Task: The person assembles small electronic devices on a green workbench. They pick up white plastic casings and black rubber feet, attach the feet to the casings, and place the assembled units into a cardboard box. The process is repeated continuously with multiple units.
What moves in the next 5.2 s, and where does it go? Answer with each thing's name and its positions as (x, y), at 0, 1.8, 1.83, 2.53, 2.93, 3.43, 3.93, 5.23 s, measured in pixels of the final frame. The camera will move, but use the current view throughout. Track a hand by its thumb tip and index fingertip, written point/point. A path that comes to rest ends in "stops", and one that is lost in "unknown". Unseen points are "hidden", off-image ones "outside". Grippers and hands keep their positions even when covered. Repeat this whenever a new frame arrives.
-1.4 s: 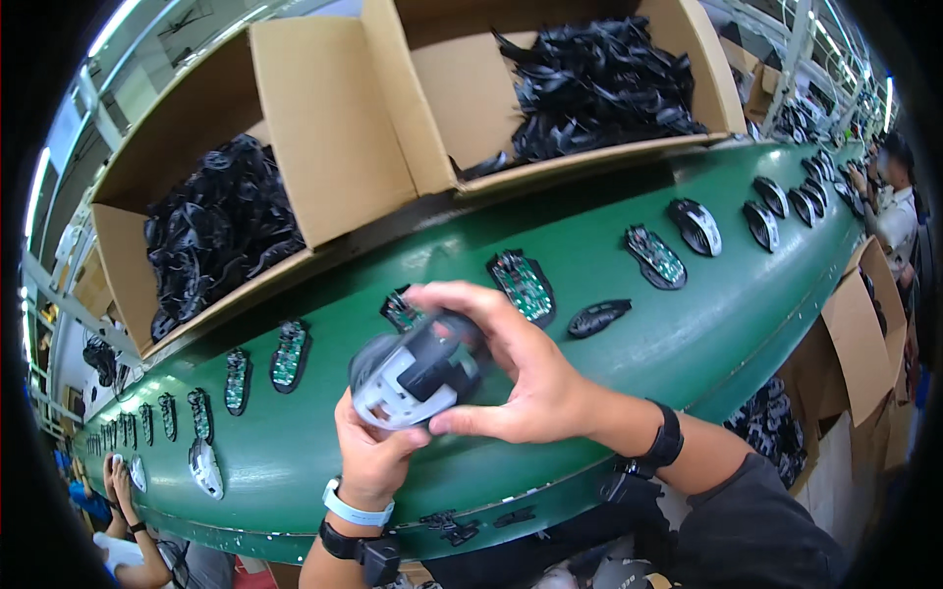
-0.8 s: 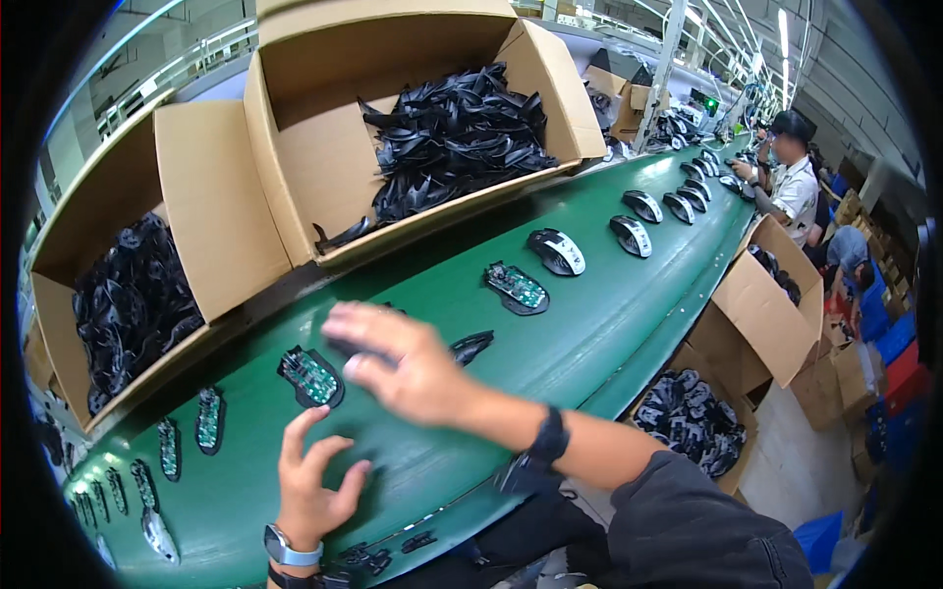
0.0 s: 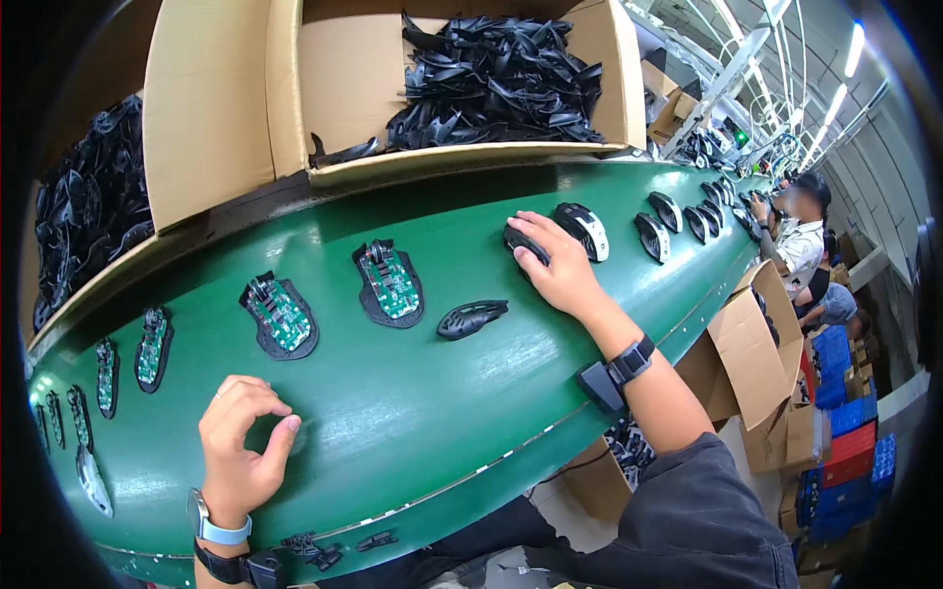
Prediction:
white and black mouse casing: (528, 244) hidden hidden hidden (586, 265) (570, 250) stops
white and black mouse casing: hidden hidden hidden hidden outside (309, 387) (307, 393) (286, 386)
wide black side grip: (471, 318) hidden hidden hidden hidden (370, 373) (352, 395) (317, 428)
left hand: (292, 421)/(280, 415) outside outside outside outside (324, 411)/(255, 324) (325, 410)/(260, 337) (305, 426)/(222, 370)
right hand: (521, 253)/(514, 222) (558, 215)/(557, 196) (561, 214)/(562, 194) (580, 209)/(575, 190) (589, 250)/(585, 233) (382, 371)/(363, 245) (372, 402)/(334, 317) (385, 394)/(377, 354)

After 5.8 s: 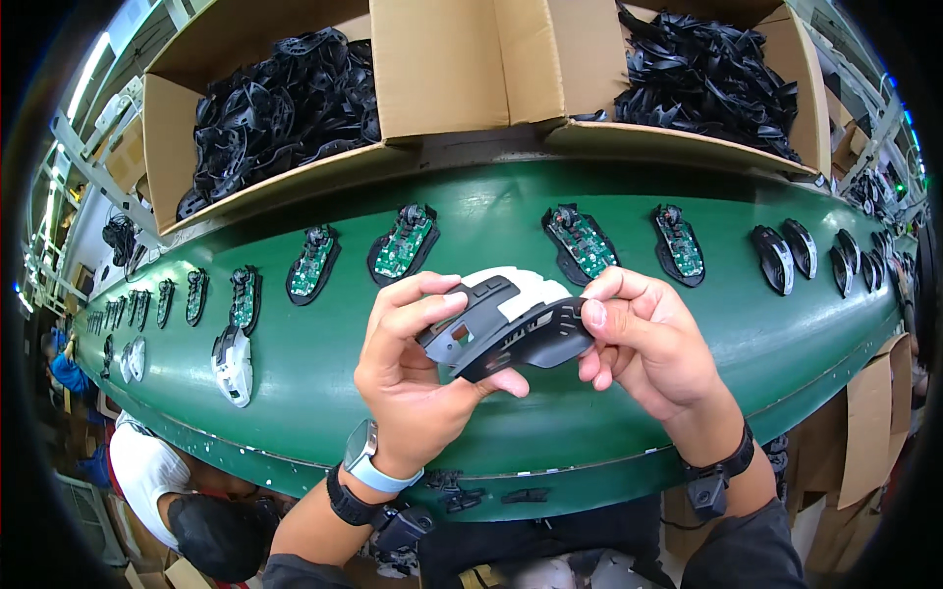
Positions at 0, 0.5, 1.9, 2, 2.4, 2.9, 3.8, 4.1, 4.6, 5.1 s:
white and black mouse casing: (491, 312) (490, 307) (451, 319) (454, 320) (449, 309) (459, 323) (456, 356) (448, 355) (468, 318) (464, 309)
narrow black side grip: hidden hidden hidden (637, 116) (625, 172) (505, 373) (469, 413) (455, 412) (472, 364) (461, 360)
left hand: (528, 389)/(461, 296) (516, 358)/(460, 275) (447, 324)/(452, 253) (452, 324)/(451, 262) (422, 300)/(446, 252) (433, 282)/(474, 279) (452, 304)/(474, 323) (447, 307)/(470, 324) (410, 347)/(455, 286) (391, 342)/(418, 290)
right hand: (595, 302)/(581, 307) (570, 312)/(575, 296) (634, 133)/(643, 117) (639, 125)/(642, 116) (640, 140)/(634, 108) (531, 361)/(519, 352) (491, 412)/(485, 391) (473, 398)/(472, 375) (470, 356)/(485, 265) (442, 395)/(480, 259)

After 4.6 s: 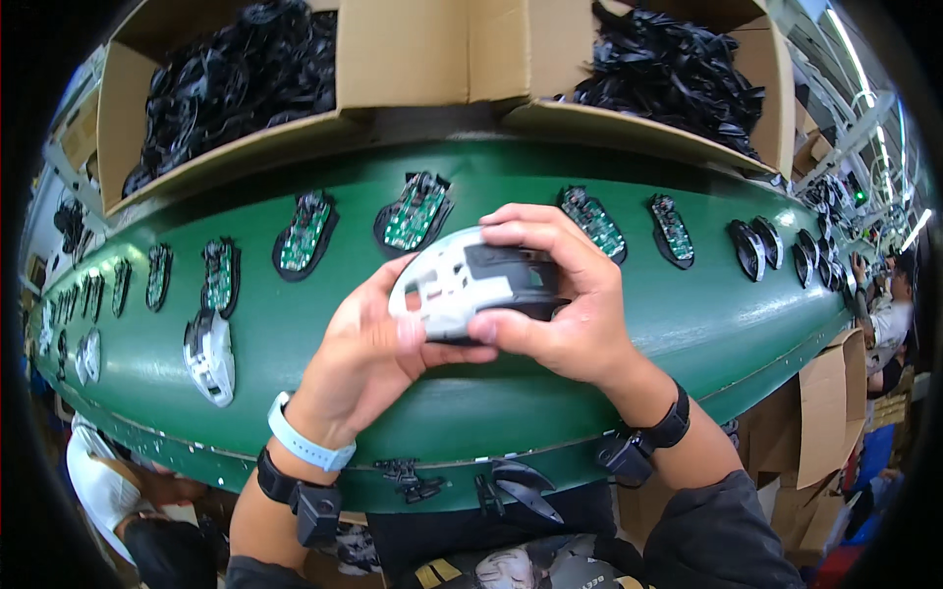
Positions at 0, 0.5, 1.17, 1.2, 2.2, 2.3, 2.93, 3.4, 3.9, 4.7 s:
white and black mouse casing: (474, 289) (470, 280) (447, 316) (450, 317) (665, 221) (665, 220) (666, 210) (751, 227) hidden hidden
narrow black side grip: (479, 336) (470, 332) (425, 380) (426, 381) hidden hidden hidden hidden hidden hidden
left hand: (425, 318)/(454, 257) (395, 316)/(411, 262) (351, 332)/(378, 275) (352, 336)/(377, 275) (445, 359)/(438, 352) (443, 358)/(433, 349) (438, 340)/(426, 333) outside/(459, 588) (350, 522)/(348, 521) (309, 512)/(290, 512)
right hand: (474, 328)/(490, 236) (453, 368)/(499, 227) (438, 395)/(478, 227) (437, 399)/(475, 236) (673, 218)/(667, 190) (668, 220)/(667, 189) (664, 217)/(664, 192) (732, 226)/(727, 208) (730, 299)/(748, 262) (694, 318)/(698, 298)

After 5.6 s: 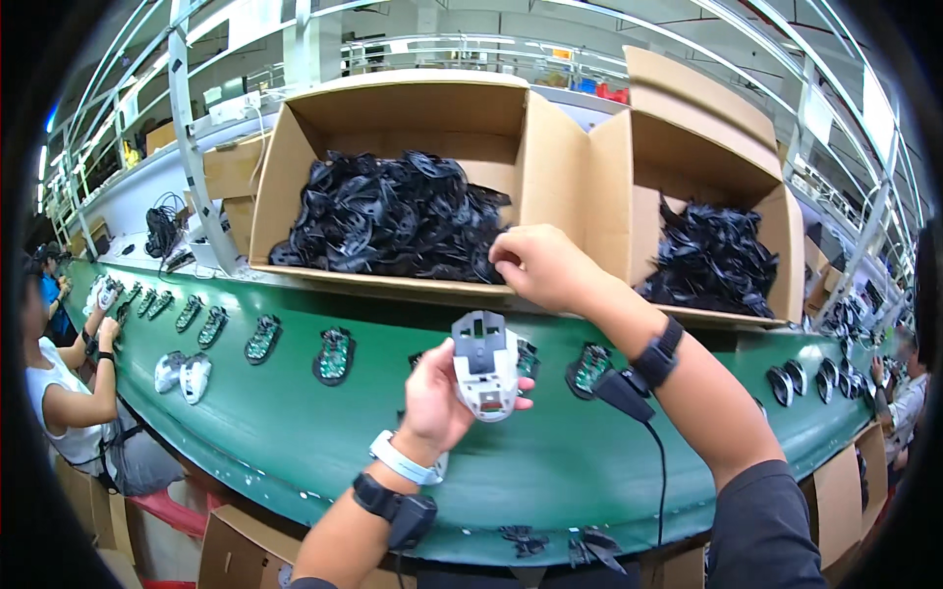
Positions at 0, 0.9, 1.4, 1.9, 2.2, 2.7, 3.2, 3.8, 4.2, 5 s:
white and black mouse casing: (485, 365) (422, 364) (464, 372) (598, 410) (593, 417) (579, 407) (573, 401) (549, 405) (559, 407) (562, 409)
wide black side grip: hidden hidden (543, 343) (632, 417) (617, 428) (589, 416) (581, 421) (528, 422) hidden hidden
narrow black side grip: hidden hidden hidden hidden hidden hidden hidden hidden (642, 275) (641, 373)
left hand: (443, 335)/(506, 336) (396, 356)/(396, 331) (448, 352)/(439, 316) (626, 414)/(587, 364) (620, 422)/(578, 381) (584, 406)/(552, 363) (573, 401)/(544, 367) (519, 371)/(543, 363) (549, 396)/(544, 370) (529, 376)/(556, 371)
right hand: (505, 264)/(500, 262) (381, 261)/(376, 257) (562, 343)/(508, 307) (635, 400)/(631, 382) (617, 412)/(614, 398) (585, 429)/(571, 400) (590, 417)/(589, 388) (670, 282)/(658, 276) (662, 299)/(652, 289) (646, 372)/(638, 369)

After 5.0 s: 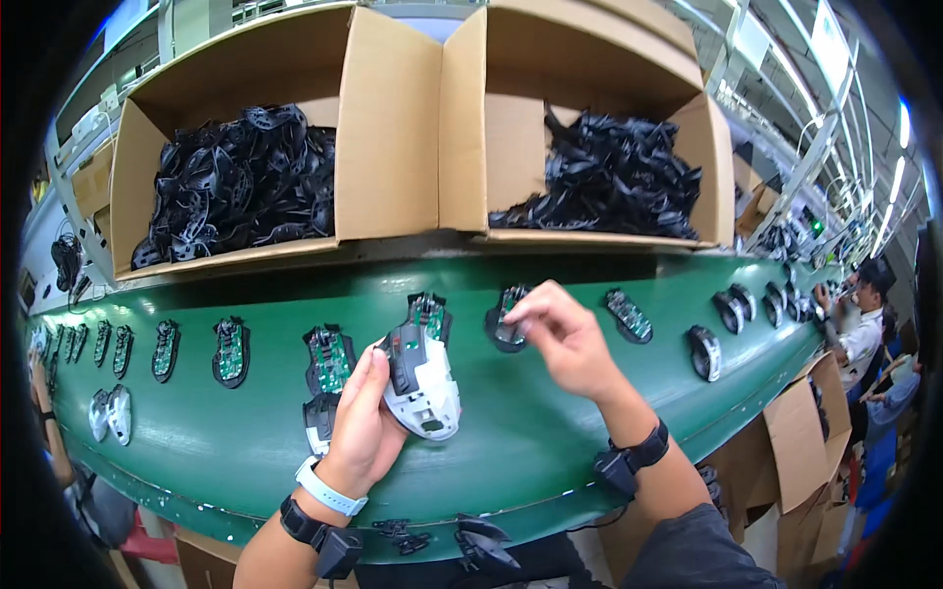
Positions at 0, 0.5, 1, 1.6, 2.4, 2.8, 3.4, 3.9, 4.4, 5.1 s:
white and black mouse casing: (420, 383) (416, 395) (436, 416) (435, 420) (496, 389) (504, 398) (533, 380) (587, 389) (595, 391) (588, 387)
narrow black side grip: (516, 327) (479, 403) (472, 441) (467, 437) (475, 437) hidden hidden hidden hidden hidden
left hand: (369, 349)/(406, 336) (402, 383)/(403, 343) (441, 402)/(439, 364) (445, 407)/(440, 369) (427, 441)/(421, 374) (428, 440)/(416, 377) (452, 448)/(456, 431) (457, 446)/(458, 444) (455, 453)/(458, 448) (448, 455)/(450, 450)
right hand: (523, 324)/(512, 322) (503, 403)/(487, 371) (473, 461)/(458, 435) (467, 457)/(453, 420) (477, 451)/(490, 333) (468, 451)/(473, 352) (511, 397)/(501, 359) (575, 409)/(570, 384) (576, 408)/(592, 375) (586, 393)/(582, 368)

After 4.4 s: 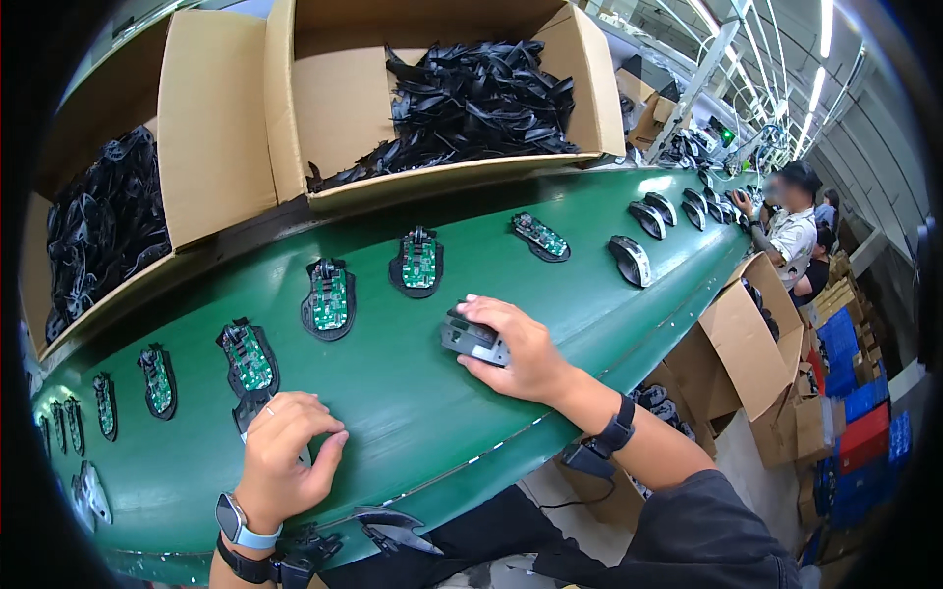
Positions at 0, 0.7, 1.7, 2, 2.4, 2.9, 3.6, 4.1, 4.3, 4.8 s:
white and black mouse casing: (476, 337) (469, 335) (550, 214) (548, 227) (544, 224) (568, 220) (563, 230) stops
white and black mouse casing: (252, 414) (252, 414) (252, 414) (252, 414) (252, 414) (252, 414) (317, 411) (278, 380) (272, 379) (290, 337)
narrow black side grip: hidden hidden hidden hidden hidden (408, 533) (391, 465) (300, 368) (301, 363) (319, 362)
left hand: (336, 437)/(332, 431) (329, 441)/(325, 436) (320, 447)/(315, 442) (316, 448)/(311, 446) (318, 443)/(314, 437) (254, 348)/(248, 345) (337, 404)/(287, 376) (285, 373)/(267, 330) (289, 372)/(267, 329) (306, 408)/(263, 338)
right hand: (467, 359)/(469, 320) (475, 340)/(461, 314) (543, 218)/(537, 201) (541, 224)/(536, 205) (536, 229)/(530, 212) (546, 217)/(556, 187) (423, 473)/(416, 460) (316, 397)/(303, 300) (321, 400)/(303, 307) (307, 398)/(319, 269)

